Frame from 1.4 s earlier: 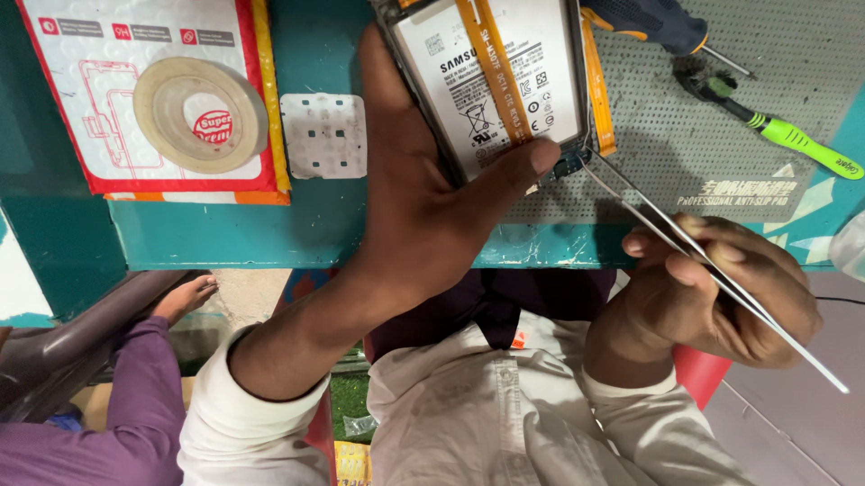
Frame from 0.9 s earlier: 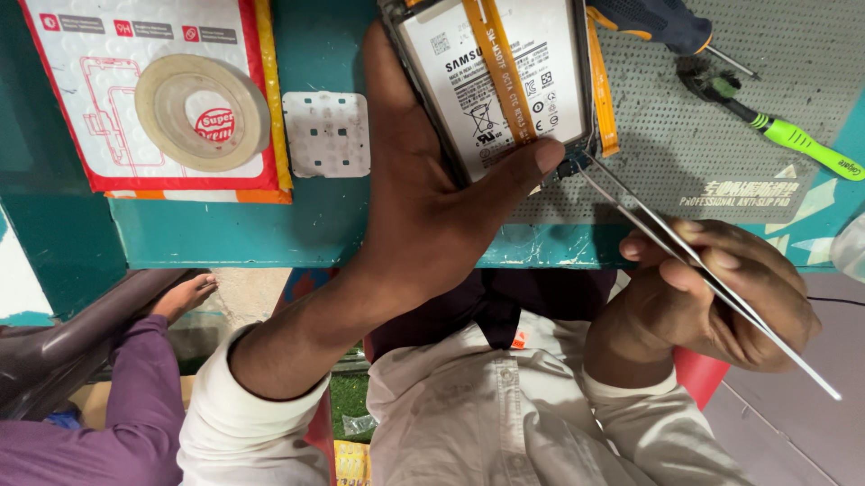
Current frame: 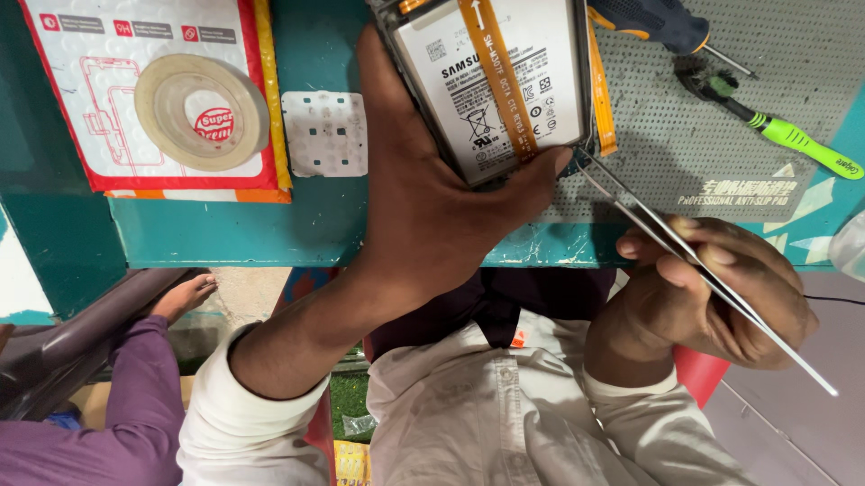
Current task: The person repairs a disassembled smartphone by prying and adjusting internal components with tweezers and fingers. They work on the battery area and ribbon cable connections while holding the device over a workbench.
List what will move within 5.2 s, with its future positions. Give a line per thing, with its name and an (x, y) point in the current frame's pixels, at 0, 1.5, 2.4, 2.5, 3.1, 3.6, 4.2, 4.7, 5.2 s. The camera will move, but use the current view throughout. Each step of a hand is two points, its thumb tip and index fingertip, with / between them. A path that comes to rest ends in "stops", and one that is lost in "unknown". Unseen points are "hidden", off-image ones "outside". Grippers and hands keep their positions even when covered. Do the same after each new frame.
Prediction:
opened Samsung smartphone: (481, 51) (482, 56) (481, 55) (481, 54) (456, 61) (422, 36) (472, 5) outside outside
metal tweezers: (703, 270) (709, 271) (708, 271) (708, 269) (780, 259) outside outside outside outside
left hand: (556, 156)/(443, 39) (557, 159)/(441, 46) (554, 157)/(450, 45) (557, 155)/(452, 48) (537, 176)/(448, 67) (506, 144)/(417, 17) (574, 154)/outside (583, 110)/outside (596, 114)/outside
right hand: (681, 263)/(736, 258) (696, 253)/(742, 257) (692, 256)/(738, 255) (691, 253)/(737, 252) (776, 277)/(795, 245) (792, 8)/outside (811, 51)/outside (643, 161)/(646, 150) (641, 140)/(650, 133)

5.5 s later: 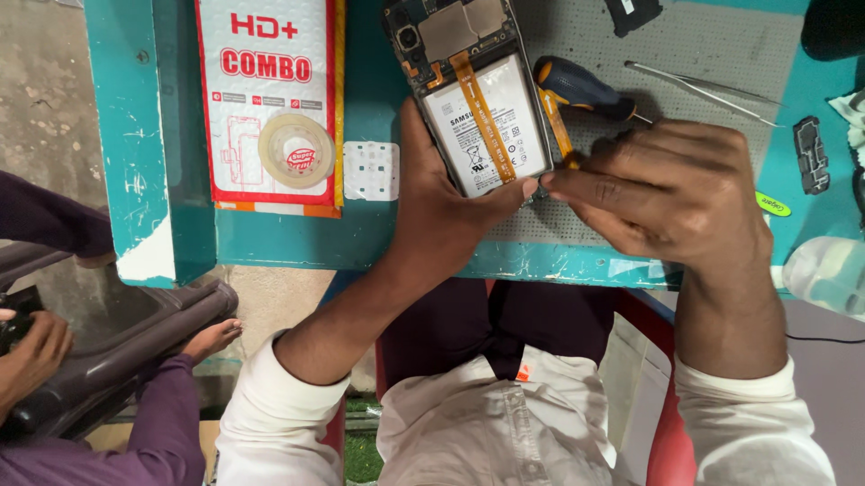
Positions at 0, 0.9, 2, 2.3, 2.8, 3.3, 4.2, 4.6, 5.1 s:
left hand: (533, 182)/(473, 108) (528, 180)/(465, 100) (526, 182)/(460, 92) (528, 183)/(465, 94) (528, 181)/(468, 101) (532, 180)/(471, 111) (531, 181)/(474, 118) (533, 183)/(476, 120) (531, 180)/(468, 120)
right hand: (562, 184)/(558, 179) (546, 182)/(556, 179) (553, 182)/(564, 179) (544, 185)/(570, 171) (560, 183)/(574, 123) (552, 187)/(549, 133) stops

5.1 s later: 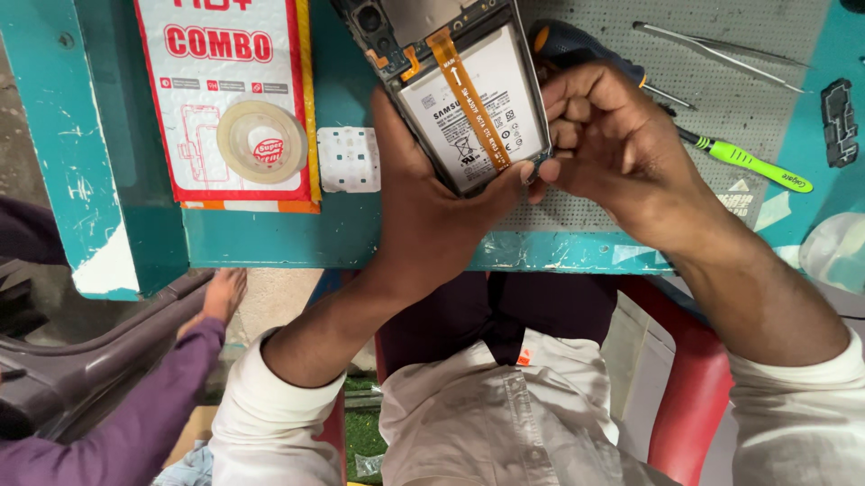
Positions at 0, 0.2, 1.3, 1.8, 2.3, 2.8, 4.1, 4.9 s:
opened Samsung smartphone: (454, 76) (455, 77) (448, 74) (449, 71) (454, 69) (433, 67) (436, 63) (420, 66)
green and black toothbrush: (722, 150) (722, 150) (722, 150) (722, 150) (722, 150) (722, 150) (834, 82) outside
left hand: (522, 164)/(448, 99) (523, 161)/(448, 89) (519, 162)/(444, 75) (516, 159)/(446, 79) (515, 158)/(448, 77) (507, 153)/(425, 54) (478, 128)/(417, 31) (462, 131)/(397, 41)
right hand: (543, 163)/(540, 111) (542, 158)/(538, 112) (559, 154)/(537, 103) (553, 159)/(537, 100) (547, 158)/(538, 102) (646, 80)/(625, 54) (832, 100)/(856, 98) (713, 47)/(742, 11)

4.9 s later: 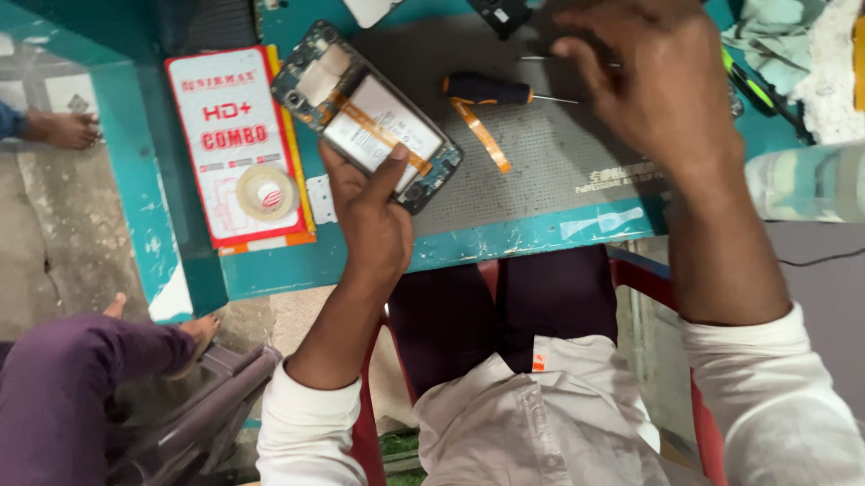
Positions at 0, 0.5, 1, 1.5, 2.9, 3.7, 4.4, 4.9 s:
opened Samsung smartphone: (366, 117) (372, 116) (382, 113) (381, 116) (386, 117) (387, 112) (366, 109) (369, 110)
metal tweezers: (595, 62) (595, 62) (595, 62) (681, 58) (665, 41) stops
blue and orange screwdriver: (503, 92) (517, 92) (559, 53) (634, 22) (576, 14) stops
orange ribbon cable: (482, 135) (482, 135) (482, 135) (482, 135) (478, 113) (443, 113) (407, 113) (403, 117)
left hand: (403, 153)/(351, 107) (410, 150)/(361, 105) (415, 149)/(369, 103) (414, 145)/(369, 97) (419, 147)/(375, 102) (417, 145)/(380, 95) (404, 136)/(372, 103) (412, 139)/(377, 108)
right hand: (565, 54)/(574, 27) (544, 144)/(549, 113) (581, 118)/(600, 81) (591, 113)/(619, 65) (505, 164)/(512, 158) (520, 85)/(529, 87) (429, 173)/(437, 165) (427, 180)/(435, 168)

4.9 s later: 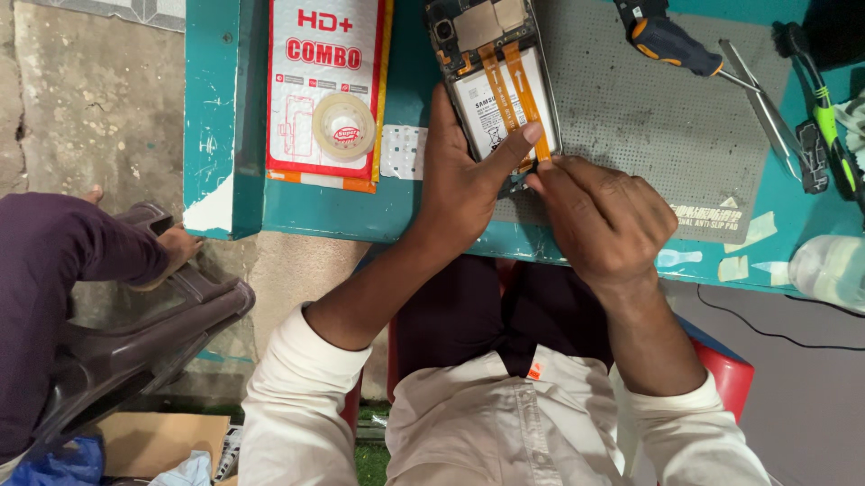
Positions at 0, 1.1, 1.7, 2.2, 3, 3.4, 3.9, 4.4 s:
opened Samsung smartphone: (493, 85) (521, 93) (526, 98) (528, 99) (524, 97) (520, 95) (505, 113) (508, 139)
orange ribbon cable: (527, 103) (544, 119) (550, 121) (550, 123) (547, 124) (543, 124) (531, 131) (516, 147)
left hand: (533, 129)/(498, 85) (544, 145)/(515, 101) (546, 149)/(514, 100) (546, 151)/(515, 104) (545, 151)/(516, 104) (543, 148)/(512, 111) (538, 154)/(510, 103) (542, 180)/(509, 119)
right hand: (530, 175)/(548, 167) (559, 89)/(540, 67) (564, 85)/(546, 78) (564, 86)/(550, 83) (557, 86)/(557, 104) (551, 77)/(551, 95) (698, 84)/(664, 71) outside

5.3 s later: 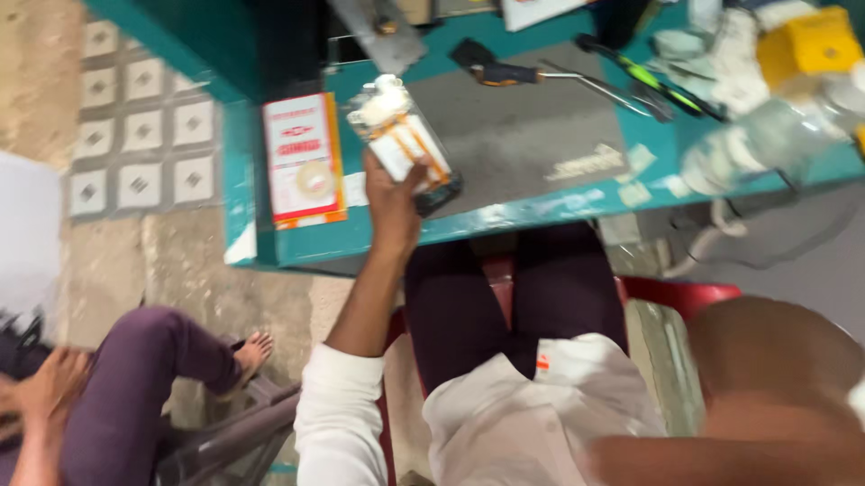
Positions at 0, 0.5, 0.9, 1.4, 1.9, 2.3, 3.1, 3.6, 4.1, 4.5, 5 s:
opened Samsung smartphone: (403, 144) (430, 153) (444, 157) (433, 139) (424, 126) stops
orange ribbon cable: (426, 150) (450, 160) (465, 160) (453, 141) (445, 129) stops
left hand: (425, 160)/(392, 134) (453, 169)/(426, 142) (466, 171)/(442, 145) (455, 150)/(431, 125) (445, 132)/(425, 116) (451, 133)/(427, 116) (456, 136)/(429, 119) stops
right hand: outside outside (577, 442)/(558, 413) (526, 191)/(518, 146) (477, 180)/(476, 145) (483, 172)/(477, 147) (475, 170)/(475, 156) (474, 167)/(472, 155) (474, 160)/(476, 162) stops

